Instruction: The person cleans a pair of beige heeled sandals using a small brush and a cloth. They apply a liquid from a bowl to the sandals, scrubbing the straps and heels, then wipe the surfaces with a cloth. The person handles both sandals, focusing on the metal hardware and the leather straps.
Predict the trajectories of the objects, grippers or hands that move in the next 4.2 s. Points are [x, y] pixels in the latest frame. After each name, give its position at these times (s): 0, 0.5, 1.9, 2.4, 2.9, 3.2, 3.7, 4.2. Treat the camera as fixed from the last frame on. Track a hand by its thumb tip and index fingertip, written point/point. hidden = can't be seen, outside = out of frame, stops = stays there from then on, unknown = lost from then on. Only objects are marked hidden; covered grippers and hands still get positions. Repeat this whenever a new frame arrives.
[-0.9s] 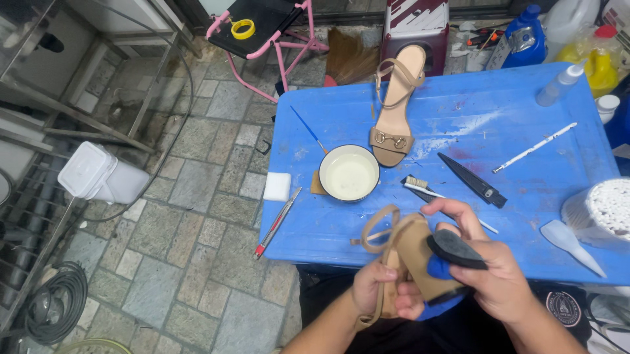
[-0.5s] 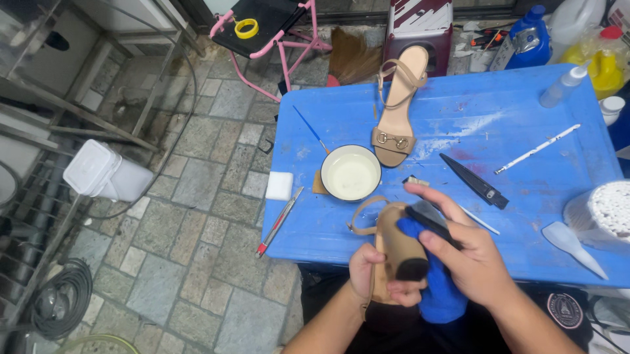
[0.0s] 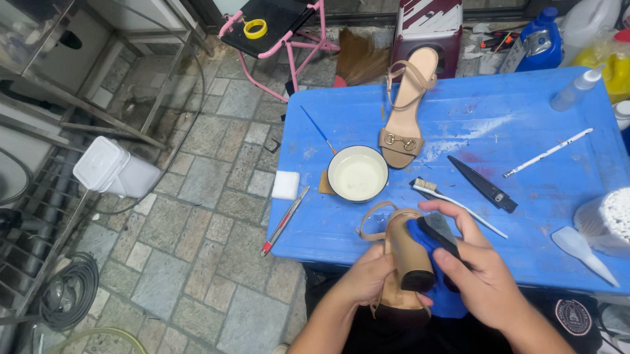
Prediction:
beige block-heeled sandal: [406, 262] [410, 274] [417, 278] [411, 278] [406, 261] [409, 264] [424, 267] [412, 264]
blue and grey cloth: [436, 246] [426, 259] [430, 239] [422, 247] [456, 256] [486, 262] [467, 252] [467, 270]
left hand: [402, 250]/[422, 252] [411, 259]/[419, 249] [426, 261]/[423, 228] [420, 255]/[413, 220] [401, 224]/[417, 211] [400, 221]/[429, 219] [422, 252]/[435, 229] [413, 256]/[426, 233]
right hand: [436, 255]/[416, 246] [429, 271]/[415, 252] [424, 251]/[426, 231] [416, 266]/[411, 231] [455, 271]/[447, 241] [491, 267]/[484, 256] [462, 269]/[457, 255] [462, 280]/[456, 273]

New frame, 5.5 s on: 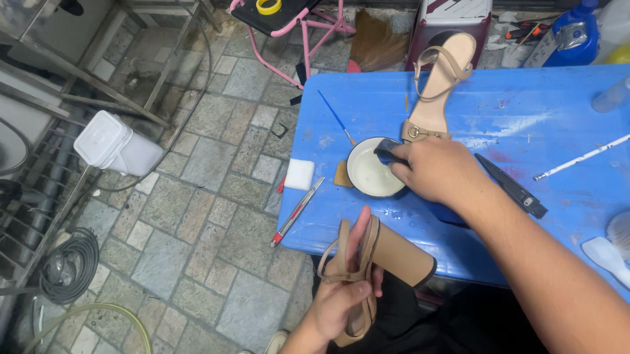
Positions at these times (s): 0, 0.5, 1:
beige block-heeled sandal: [368, 264] [376, 261] [425, 259]
blue and grey cloth: [441, 208] [446, 212] [474, 246]
left hand: [370, 288]/[366, 214] [372, 281]/[378, 218] [418, 275]/[432, 208]
right hand: [395, 169]/[394, 155] [423, 170]/[421, 176] [462, 261]/[465, 247]

